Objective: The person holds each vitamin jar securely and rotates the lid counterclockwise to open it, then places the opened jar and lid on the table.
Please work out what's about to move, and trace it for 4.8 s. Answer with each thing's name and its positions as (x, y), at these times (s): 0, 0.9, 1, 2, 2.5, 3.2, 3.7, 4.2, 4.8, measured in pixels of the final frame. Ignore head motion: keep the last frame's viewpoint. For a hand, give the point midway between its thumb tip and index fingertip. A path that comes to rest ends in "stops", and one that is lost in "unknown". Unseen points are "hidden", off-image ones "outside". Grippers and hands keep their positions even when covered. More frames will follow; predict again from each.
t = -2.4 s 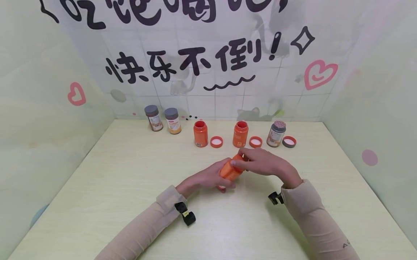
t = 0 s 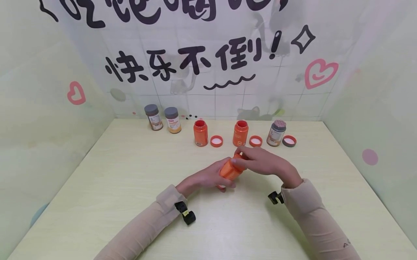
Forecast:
orange vitamin jar: (230, 170) (229, 170) (229, 170) (230, 170) (229, 170) (212, 156) (198, 151) (195, 149) (199, 152)
orange jar lid: (238, 159) (239, 160) (239, 160) (239, 161) (242, 158) (241, 155) (239, 155) (234, 149) (229, 141)
left hand: (232, 175) (232, 176) (231, 176) (232, 175) (230, 175) (215, 157) (198, 149) (195, 145) (198, 147)
right hand: (227, 161) (231, 165) (230, 164) (229, 163) (232, 161) (232, 157) (229, 158) (223, 150) (217, 141)

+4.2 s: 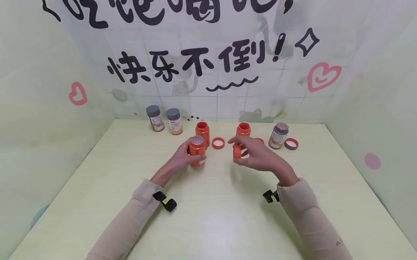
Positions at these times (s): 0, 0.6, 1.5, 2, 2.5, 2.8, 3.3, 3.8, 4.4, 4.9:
orange jar lid: (237, 152) (231, 143) (226, 147) (223, 152) (221, 156) (220, 158) stops
left hand: (197, 146) (200, 149) (200, 151) (200, 151) (200, 151) (200, 151) (200, 151) (200, 151) (178, 146) (147, 126)
right hand: (225, 152) (219, 143) (215, 146) (214, 150) (213, 154) (212, 156) (211, 158) (211, 158) (216, 155) (215, 155)

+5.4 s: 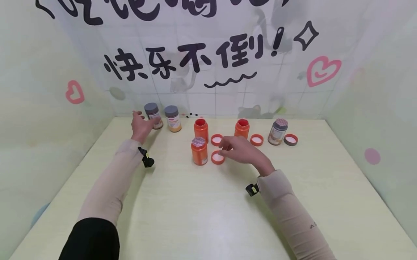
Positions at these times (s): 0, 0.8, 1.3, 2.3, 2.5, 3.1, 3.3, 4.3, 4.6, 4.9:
white-labelled vitamin jar with gray lid: (154, 116) (153, 119) (152, 128) (182, 164) (195, 168) (223, 166) (228, 163) stops
left hand: (143, 114) (146, 112) (146, 121) (183, 165) (197, 167) (226, 161) (230, 159) (233, 161) (234, 164) (234, 165)
right hand: (213, 151) (210, 153) (209, 153) (223, 160) (228, 161) (233, 153) (234, 147) (227, 151) (230, 156) (229, 158)

